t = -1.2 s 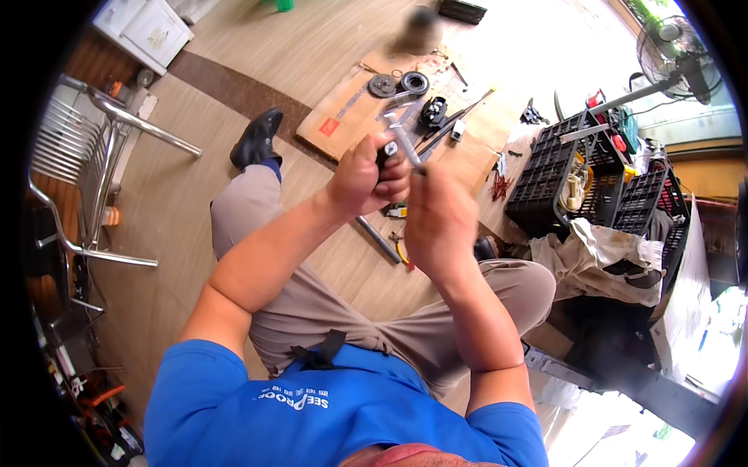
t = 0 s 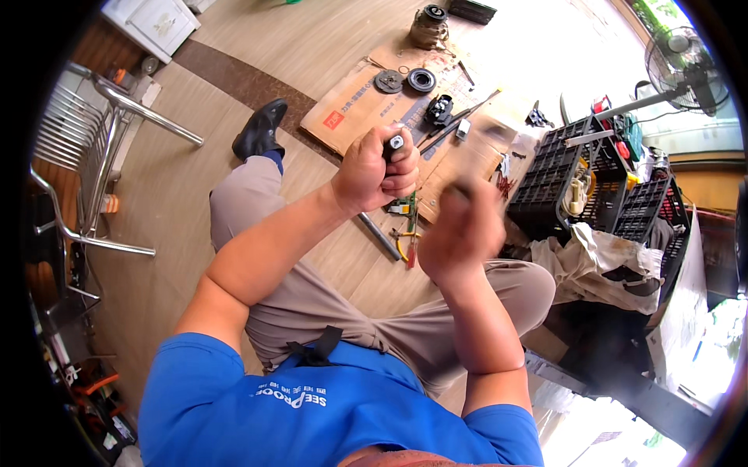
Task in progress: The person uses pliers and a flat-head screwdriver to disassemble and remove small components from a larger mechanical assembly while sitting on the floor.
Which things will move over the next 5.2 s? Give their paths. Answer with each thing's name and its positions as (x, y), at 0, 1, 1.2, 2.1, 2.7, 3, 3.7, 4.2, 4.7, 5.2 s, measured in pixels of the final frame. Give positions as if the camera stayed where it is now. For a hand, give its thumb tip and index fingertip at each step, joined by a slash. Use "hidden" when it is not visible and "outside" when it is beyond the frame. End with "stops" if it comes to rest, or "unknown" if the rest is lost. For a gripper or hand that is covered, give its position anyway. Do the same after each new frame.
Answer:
L-shaped metal socket wrench: (472, 166) (446, 148) (404, 141) (433, 158) (429, 152) (447, 149) (452, 150) (447, 151) stops
small black part with silver metal end: (393, 147) (390, 145) (390, 154) (407, 166) (408, 160) (410, 153) stops
left hand: (396, 125)/(391, 156) (391, 128)/(389, 156) (391, 132)/(390, 159) (402, 154)/(416, 172) (394, 142)/(416, 160) (392, 142)/(416, 149) (403, 154)/(416, 143) (408, 163)/(421, 143) (407, 163)/(420, 144) (405, 157)/(415, 149)
right hand: (424, 182)/(431, 186) (437, 174)/(437, 175) (411, 166)/(417, 173) (404, 180)/(411, 166) (404, 169)/(415, 170) (414, 166)/(420, 156) (425, 162)/(424, 157) (425, 164)/(420, 159) (423, 166)/(417, 159) (419, 166)/(414, 163)

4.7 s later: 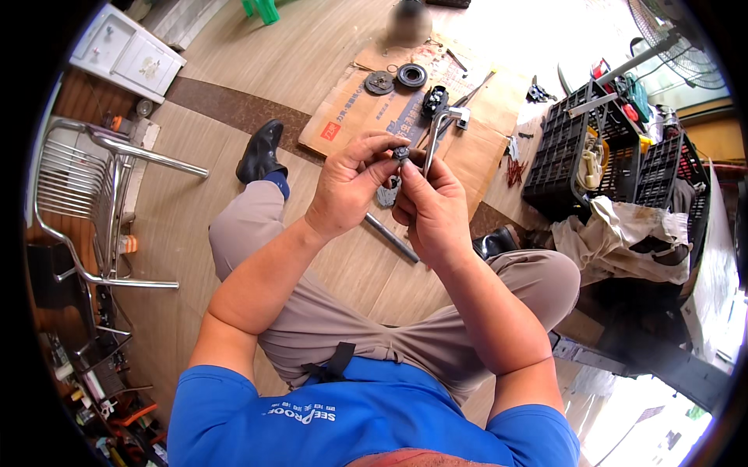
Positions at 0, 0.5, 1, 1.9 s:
L-shaped metal socket wrench: (431, 145) (428, 144) (430, 148) (463, 199)
small black part with silver metal end: (400, 154) (400, 154) (396, 158) (370, 144)
left hand: (394, 165)/(403, 143) (391, 159)/(402, 148) (386, 150)/(395, 151) (366, 144)/(373, 144)
right hand: (409, 165)/(403, 159) (407, 166)/(401, 163) (412, 161)/(404, 163) (467, 207)/(477, 211)

